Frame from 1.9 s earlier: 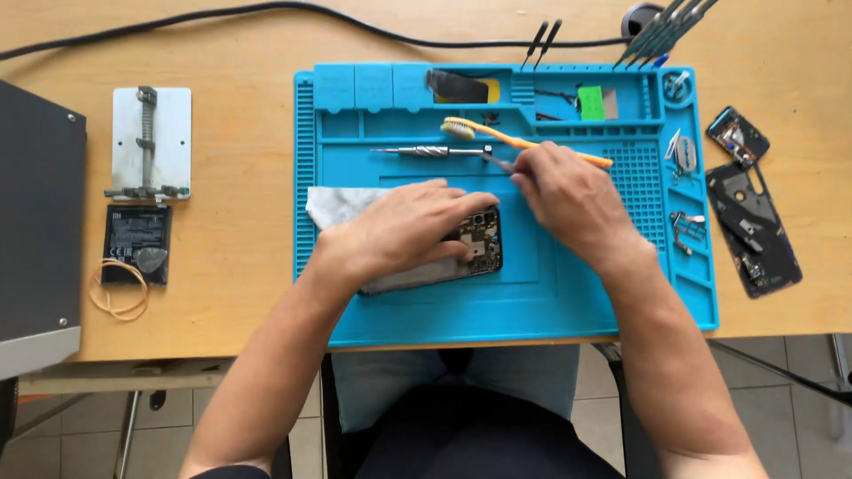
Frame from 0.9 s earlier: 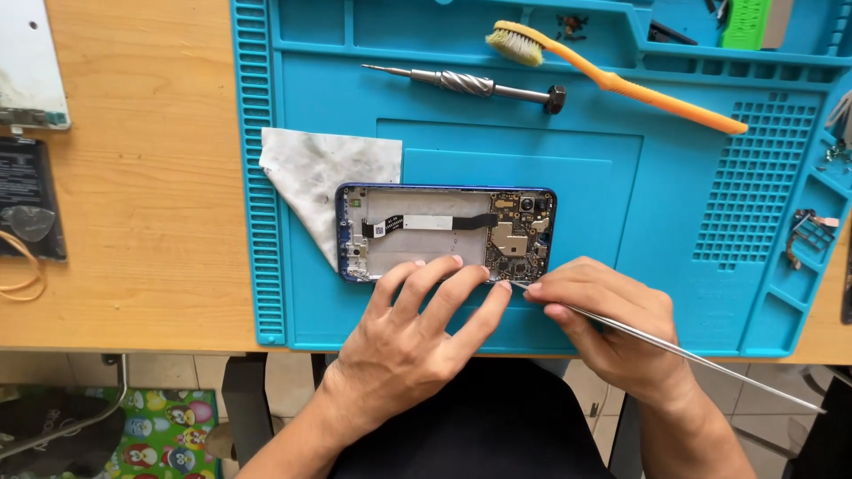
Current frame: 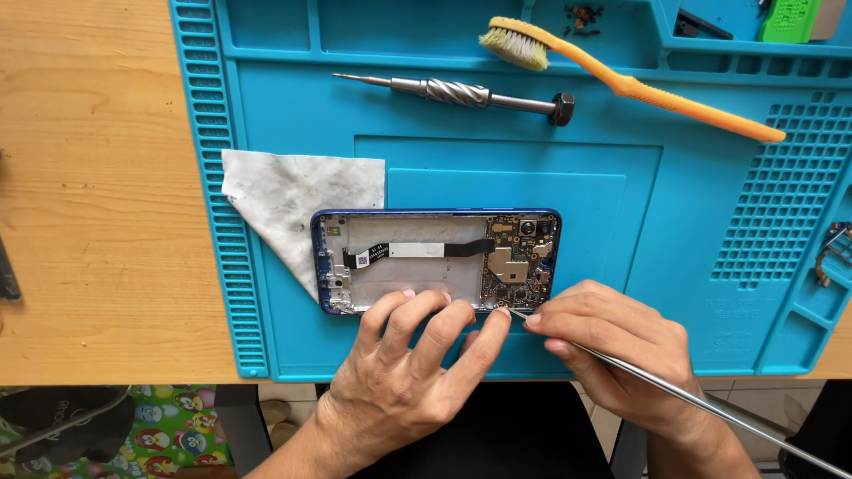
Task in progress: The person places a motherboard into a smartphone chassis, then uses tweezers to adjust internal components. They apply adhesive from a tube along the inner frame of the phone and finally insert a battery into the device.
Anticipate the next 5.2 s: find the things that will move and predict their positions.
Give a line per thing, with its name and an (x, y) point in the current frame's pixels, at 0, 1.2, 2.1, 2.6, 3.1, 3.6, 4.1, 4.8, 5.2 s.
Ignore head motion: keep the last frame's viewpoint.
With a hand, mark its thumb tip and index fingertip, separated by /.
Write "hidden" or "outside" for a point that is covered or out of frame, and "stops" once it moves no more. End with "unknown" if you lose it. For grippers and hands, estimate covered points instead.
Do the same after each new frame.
open blue smartphone chassis: (437, 261) (437, 261) (437, 261) (437, 261) (536, 368) (579, 465) outside outside outside
metal tweezers: (672, 390) (697, 402) (720, 368) (758, 296) (782, 405) stops
left hand: (482, 327)/(500, 316) (477, 327)/(501, 316) (463, 337)/(491, 316) (463, 320)/(468, 259) (523, 380)/(514, 332) outside outside outside outside
right hand: (546, 342)/(532, 330) (547, 337)/(530, 329) (578, 328)/(553, 315) (636, 284)/(644, 308) (681, 387)/(647, 291) (614, 430)/(612, 397) (610, 462)/(616, 420) outside outside

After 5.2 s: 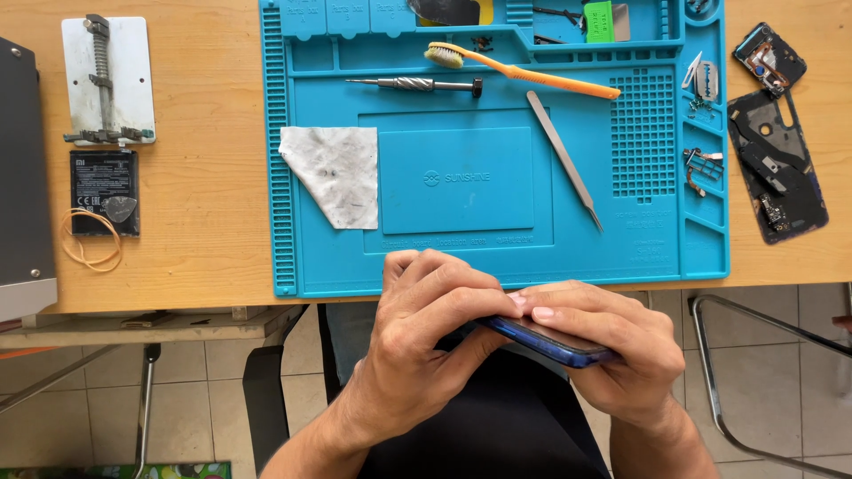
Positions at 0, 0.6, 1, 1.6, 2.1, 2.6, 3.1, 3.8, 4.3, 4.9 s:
open blue smartphone chassis: (519, 334) (530, 239) (470, 217) (481, 212) (479, 214) (481, 214) (483, 213) (470, 225) stops
white cleaning cloth: (333, 172) (333, 172) (336, 174) (294, 154) stops
left hand: (519, 318)/(516, 309) (458, 292)/(446, 238) (333, 204)/(314, 171) (434, 226)/(431, 222) (439, 220)/(439, 214) (443, 219)/(431, 219) (444, 251)/(458, 161) (450, 276)/(430, 183) (434, 280)/(424, 229) (419, 248)/(401, 212)
right hand: (551, 338)/(538, 314) (525, 209)/(526, 157) (412, 202)/(401, 158) (544, 189)/(543, 155) (641, 216)/(636, 210) (626, 217)/(618, 212) (621, 216)/(614, 210) (619, 217)/(613, 214) (609, 226)/(606, 217) (619, 216)/(626, 207)

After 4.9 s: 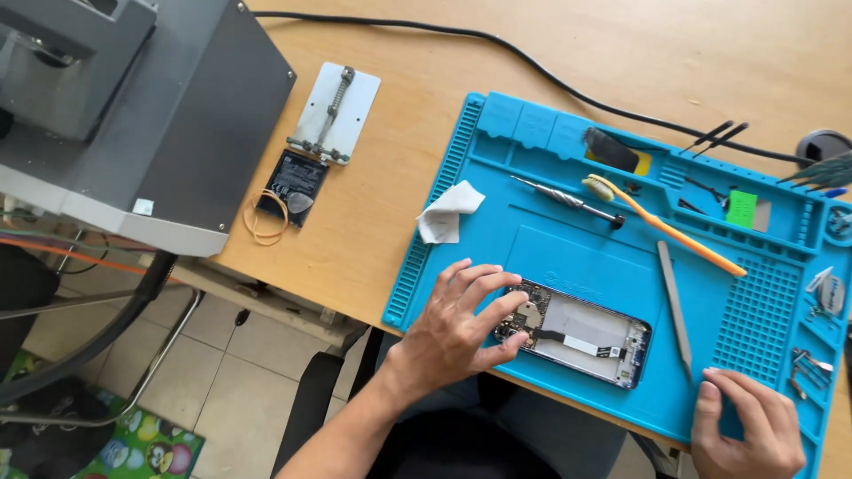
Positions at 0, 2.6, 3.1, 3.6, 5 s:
right hand: (705, 378)/(714, 372) outside (766, 470)/(787, 457) outside outside

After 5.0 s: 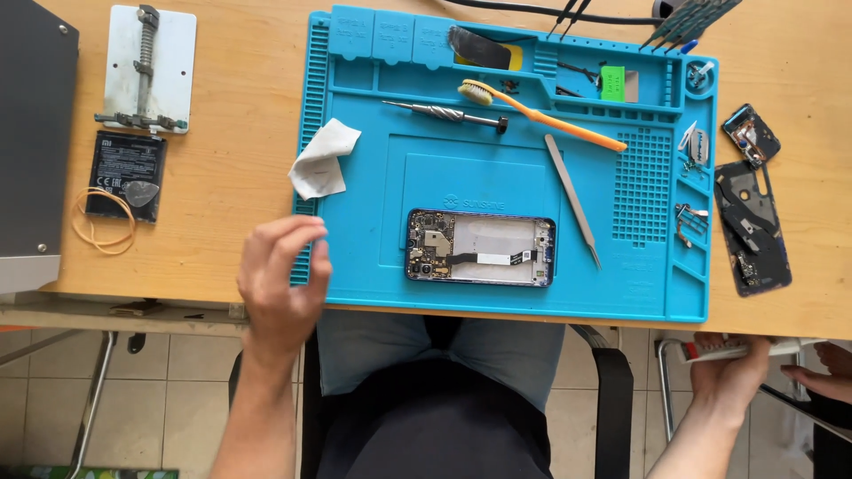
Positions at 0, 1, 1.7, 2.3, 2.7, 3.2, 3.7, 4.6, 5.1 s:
B-7000 glue tube: (732, 349) (678, 408) (649, 353) (640, 347) (721, 343) (674, 250) (562, 190) (569, 201) (572, 196)
small white glue cap: hidden (565, 392) (543, 350) (531, 343) (462, 309) (382, 248) stops
left hand: (327, 247)/(329, 237) (573, 394)/(546, 404) (551, 358)/(540, 347) (541, 352)/(529, 344) (450, 305)/(467, 322) (390, 248)/(380, 246) stops
right hand: (740, 325)/(746, 322) (760, 406)/(698, 418) (732, 343)/(669, 359) (720, 330)/(658, 348) (794, 336)/(749, 348) (768, 251)/(691, 238) (612, 150)/(562, 186) (610, 162)/(571, 199) (612, 157)/(573, 193)

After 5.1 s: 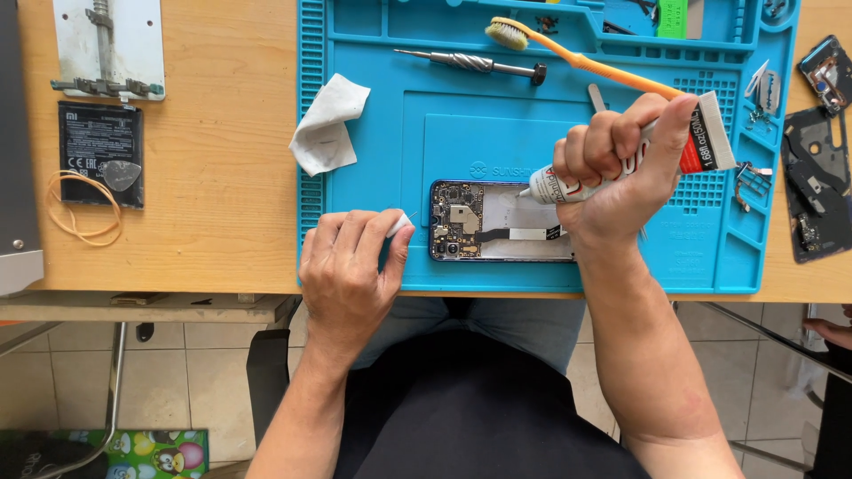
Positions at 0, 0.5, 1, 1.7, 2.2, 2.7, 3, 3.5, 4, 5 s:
B-7000 glue tube: (628, 158) (646, 168) (657, 169) (668, 172) (675, 181) (707, 160) (739, 147) (692, 149) (677, 158) (729, 157)
right hand: (691, 109)/(626, 153) (714, 122)/(644, 165) (725, 125)/(653, 166) (743, 127)/(667, 168) (750, 145)/(677, 183) (789, 138)/(712, 138) outside/(797, 53) (813, 118)/(715, 124) (783, 134)/(686, 151) (773, 145)/(764, 89)

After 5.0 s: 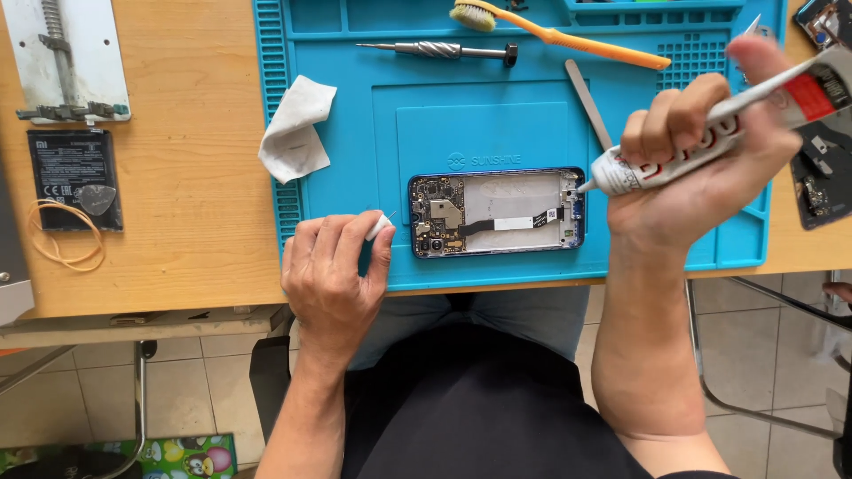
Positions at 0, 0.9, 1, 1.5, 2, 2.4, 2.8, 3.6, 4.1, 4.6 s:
B-7000 glue tube: (712, 130) (649, 137) (644, 138) (635, 137) (650, 142) (614, 146) (650, 137) (756, 207) (760, 220) (734, 228)
left hand: (388, 224)/(378, 220) (387, 223)/(379, 219) (387, 223)/(379, 219) (389, 223)/(381, 220) (390, 225)/(380, 220) (394, 228)/(384, 216) (389, 225)/(381, 220) (391, 229)/(380, 203) (482, 243)/(474, 220) (490, 208)/(482, 219)
right hand: (758, 114)/(744, 53) (688, 120)/(615, 160) (681, 121)/(611, 162) (653, 118)/(604, 155) (666, 124)/(623, 159) (632, 117)/(588, 170) (671, 110)/(623, 151) (823, 216)/(757, 187) (826, 200)/(805, 183) (792, 204)/(798, 182)

